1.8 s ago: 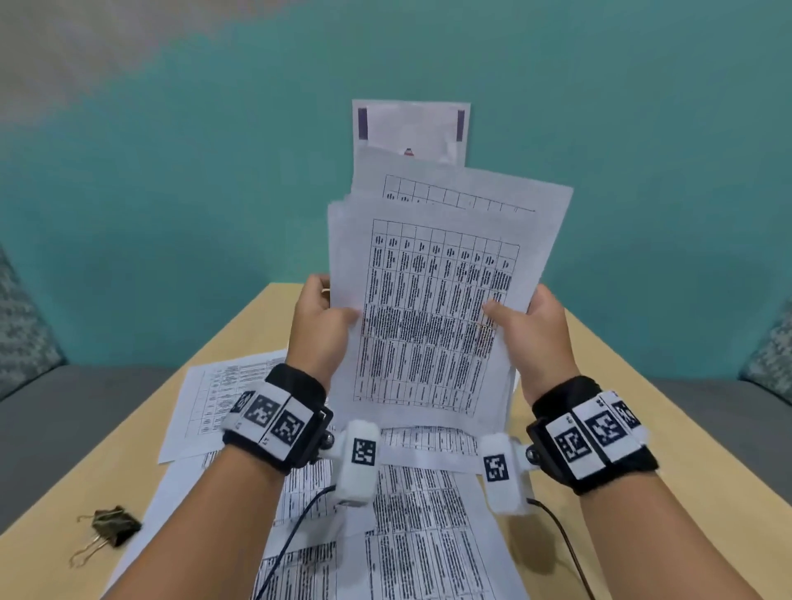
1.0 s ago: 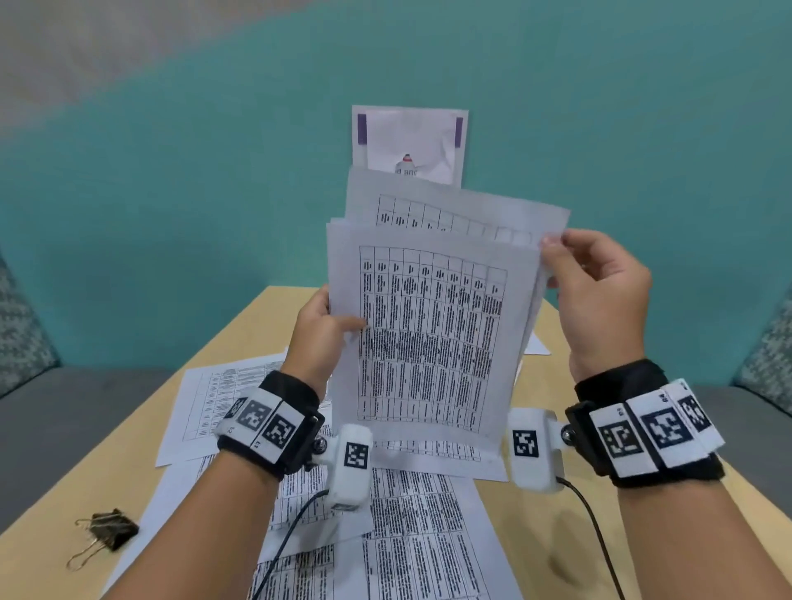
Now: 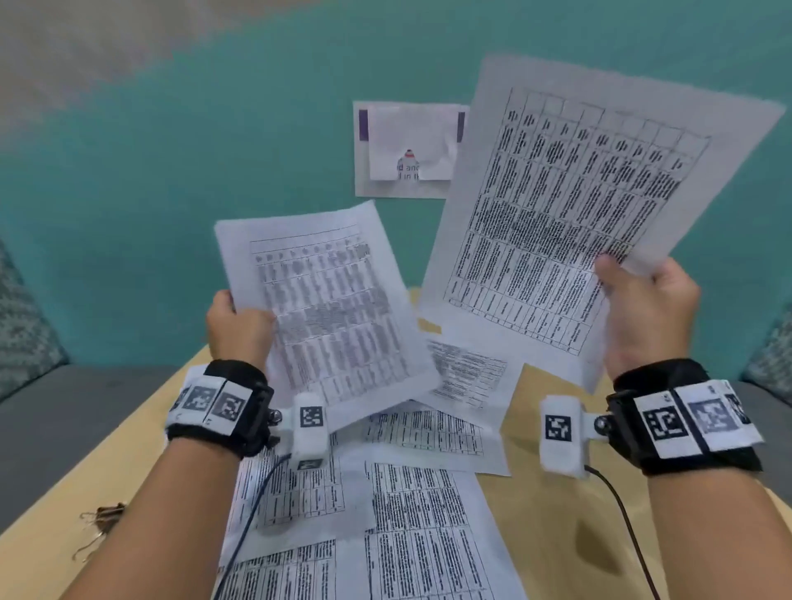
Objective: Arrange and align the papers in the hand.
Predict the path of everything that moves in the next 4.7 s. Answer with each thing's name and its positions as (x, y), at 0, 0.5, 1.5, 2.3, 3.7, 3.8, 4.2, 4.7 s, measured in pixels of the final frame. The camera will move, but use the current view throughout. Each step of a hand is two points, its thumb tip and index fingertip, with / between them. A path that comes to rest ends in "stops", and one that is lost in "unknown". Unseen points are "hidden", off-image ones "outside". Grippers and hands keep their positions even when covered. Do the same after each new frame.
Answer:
stack of printed papers: (328, 315) (420, 315) (417, 328) (431, 335) (284, 333) (272, 334) (259, 350) (270, 354)
fanned bunch of printed sheets: (458, 396) (458, 396) (458, 396) (458, 396) (458, 396) (458, 396) (413, 387) (391, 405)
left hand: (270, 320)/(262, 294) (320, 314)/(326, 275) (358, 319)/(351, 288) (363, 314)/(368, 294) (274, 377)/(251, 375) (260, 387)/(243, 386) (247, 398)/(209, 405) (255, 394)/(230, 401)
right hand: (596, 252)/(608, 253) (479, 307)/(488, 298) (460, 340)/(468, 309) (488, 327)/(491, 296) (475, 335)/(473, 338) (478, 360)/(487, 364) (445, 397)/(467, 383) (404, 397)/(425, 386)

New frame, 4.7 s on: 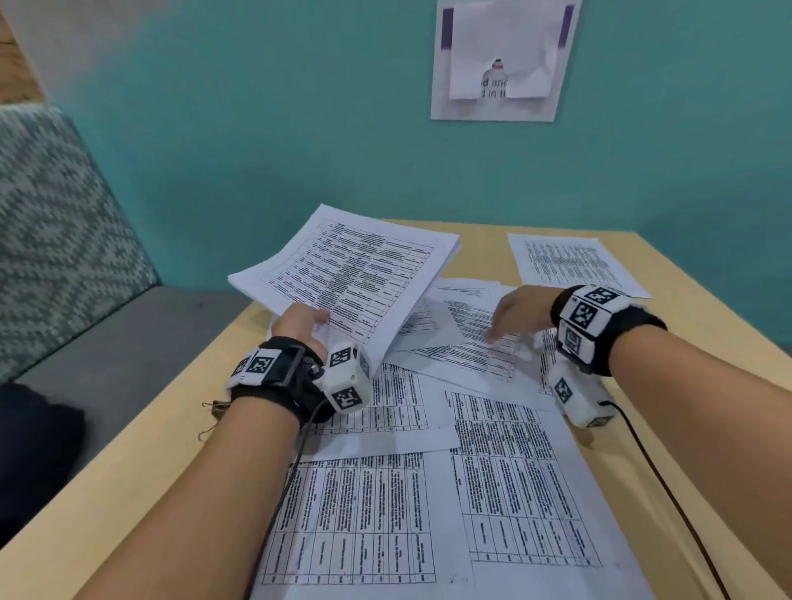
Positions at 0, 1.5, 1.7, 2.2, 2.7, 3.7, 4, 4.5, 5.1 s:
stack of printed papers: (351, 280) (378, 280) (378, 280) (379, 282) (386, 288) (380, 288) (390, 297) (400, 298) (434, 278)
fanned bunch of printed sheets: (483, 336) (506, 291) (526, 255) (683, 148) outside (597, 190) (592, 196) (537, 183) hidden
left hand: (339, 317)/(313, 323) (356, 321)/(337, 307) (354, 322)/(344, 310) (357, 325)/(347, 319) (359, 325)/(341, 305) (309, 255)/(370, 264) (372, 327)/(367, 293) (352, 320)/(347, 301) (383, 314)/(373, 298)
right hand: (486, 332)/(506, 323) (502, 321)/(543, 312) (530, 293)/(561, 293) (656, 217)/(683, 243) (707, 230)/(741, 191) (595, 246)/(633, 277) (585, 256)/(618, 287) (535, 244)/(562, 264) (517, 303)/(538, 283)

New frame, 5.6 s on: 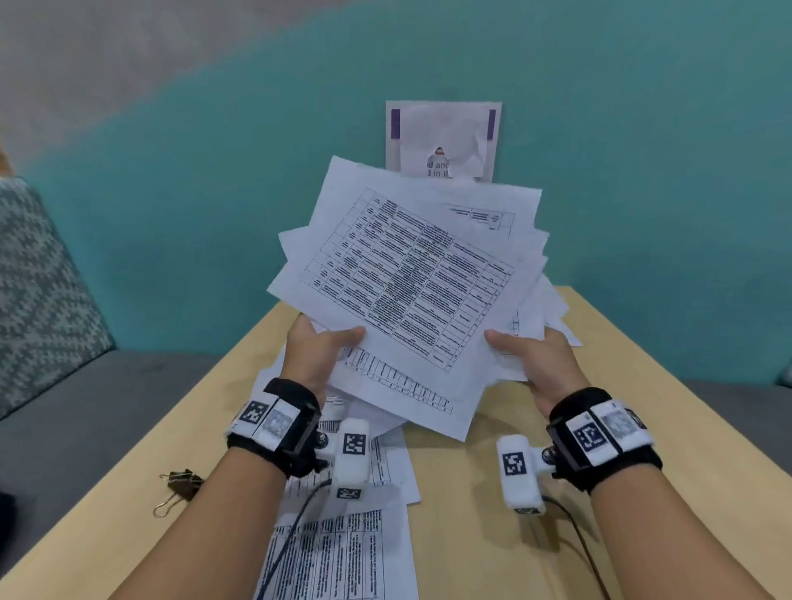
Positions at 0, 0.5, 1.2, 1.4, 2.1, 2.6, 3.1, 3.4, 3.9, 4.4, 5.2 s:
stack of printed papers: (415, 291) (445, 260) (448, 283) (449, 299) (510, 247) (440, 240) (477, 314) (476, 267) (454, 299) (463, 296) (423, 255)
left hand: (365, 332)/(350, 308) (402, 319)/(381, 312) (391, 326)/(382, 309) (401, 316)/(375, 314) (418, 261)/(429, 273) (367, 298)/(358, 265) (373, 326)/(381, 303) (373, 299)/(377, 272) (381, 318)/(379, 293) (371, 310)/(368, 281) (353, 294)/(334, 280)
right hand: (487, 339)/(489, 325) (511, 327)/(524, 311) (507, 331)/(520, 313) (500, 325)/(523, 317) (522, 310)/(540, 327) (544, 292)/(574, 302) (549, 338)/(547, 322) (543, 291)/(557, 288) (520, 300)/(522, 307) (551, 278)/(551, 280) (532, 298)/(529, 315)

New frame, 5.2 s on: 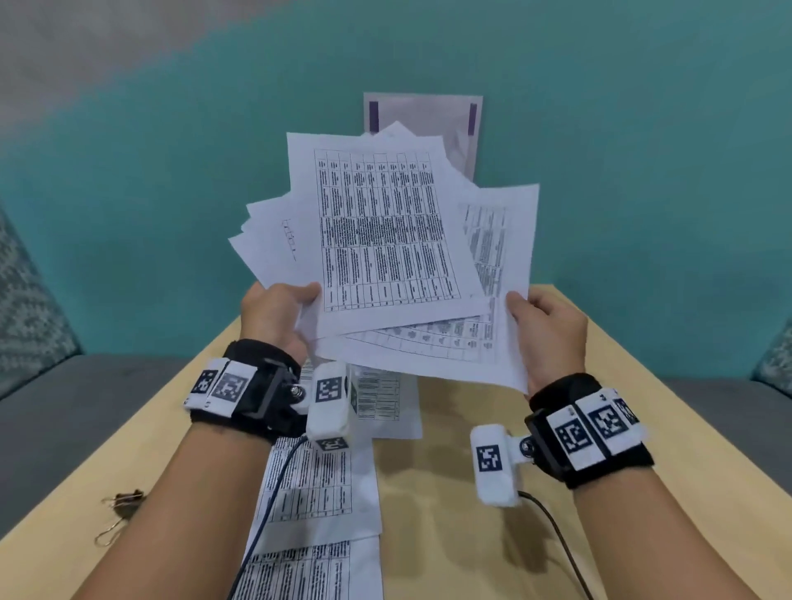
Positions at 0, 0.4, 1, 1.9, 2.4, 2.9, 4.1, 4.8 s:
stack of printed papers: (396, 254) (429, 271) (436, 290) (434, 288) (448, 269) (465, 274) (459, 308) (463, 306)
left hand: (322, 295)/(302, 280) (335, 308)/(331, 279) (353, 309)/(356, 281) (351, 315)/(361, 298) (347, 302)/(366, 287) (292, 244)/(365, 255) (391, 328)/(377, 303) (371, 311)/(349, 285)
right hand: (510, 299)/(507, 317) (555, 281)/(561, 279) (510, 316)/(507, 298) (480, 326)/(474, 320) (484, 309)/(476, 306) (515, 310)/(504, 311) (512, 331)/(522, 300) (506, 325)/(512, 320)

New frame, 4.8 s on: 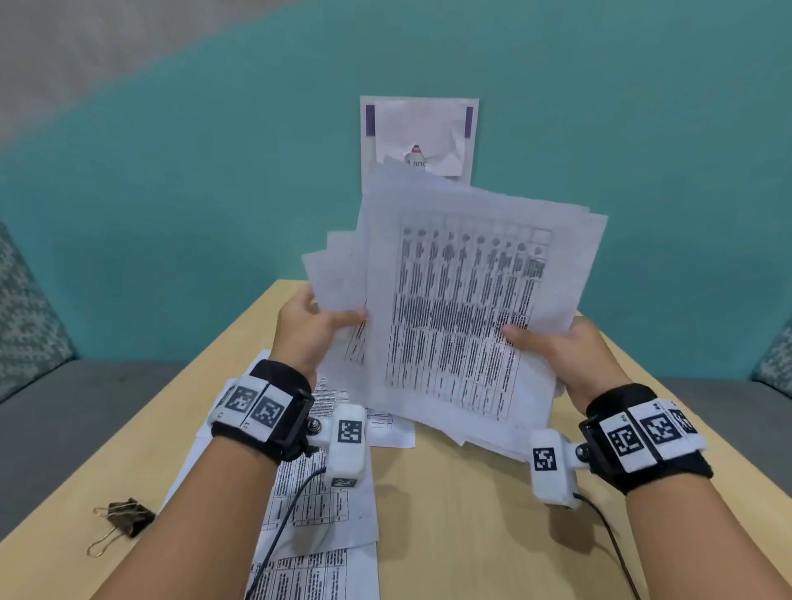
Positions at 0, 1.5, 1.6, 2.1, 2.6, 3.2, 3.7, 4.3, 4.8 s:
stack of printed papers: (460, 309) (458, 310) (458, 322) (452, 324) (449, 324) (450, 328) (447, 333) (442, 341) (516, 328)
left hand: (368, 315)/(345, 289) (367, 316)/(367, 291) (368, 315)/(367, 292) (363, 329)/(368, 297) (359, 323)/(364, 297) (365, 319)/(368, 292) (364, 286)/(355, 273) (364, 260)/(363, 250) (210, 218)/(193, 207)
right hand: (503, 329)/(510, 323) (514, 324)/(523, 303) (517, 324)/(529, 304) (520, 334)/(523, 309) (524, 335)/(521, 311) (534, 338)/(529, 308) (528, 334)/(527, 308) (511, 348)/(509, 317) (566, 328)/(572, 320)

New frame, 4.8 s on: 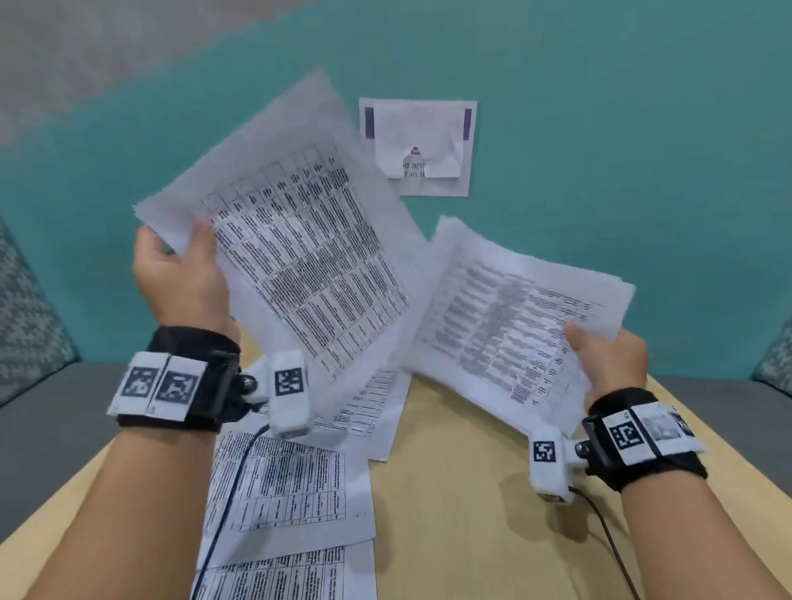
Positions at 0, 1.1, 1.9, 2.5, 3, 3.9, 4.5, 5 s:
stack of printed papers: (514, 328) (391, 309) (426, 310) (435, 326) (438, 317) (306, 290) (416, 330) (495, 336)
printed sheet with table: (365, 414) (365, 414) (365, 414) (365, 414) (365, 414) (365, 414) (365, 414) (350, 445)
left hand: (211, 221)/(194, 210) (322, 306)/(306, 303) (363, 277)/(354, 233) (373, 303)/(373, 276) (373, 299)/(370, 271) (260, 329)/(243, 300) (305, 335)/(298, 343) (313, 410)/(286, 411)
right hand: (563, 328)/(569, 320) (465, 332)/(455, 317) (473, 290)/(485, 274) (503, 319)/(496, 293) (501, 311)/(496, 281) (410, 340)/(390, 369) (468, 363)/(470, 344) (540, 376)/(543, 352)

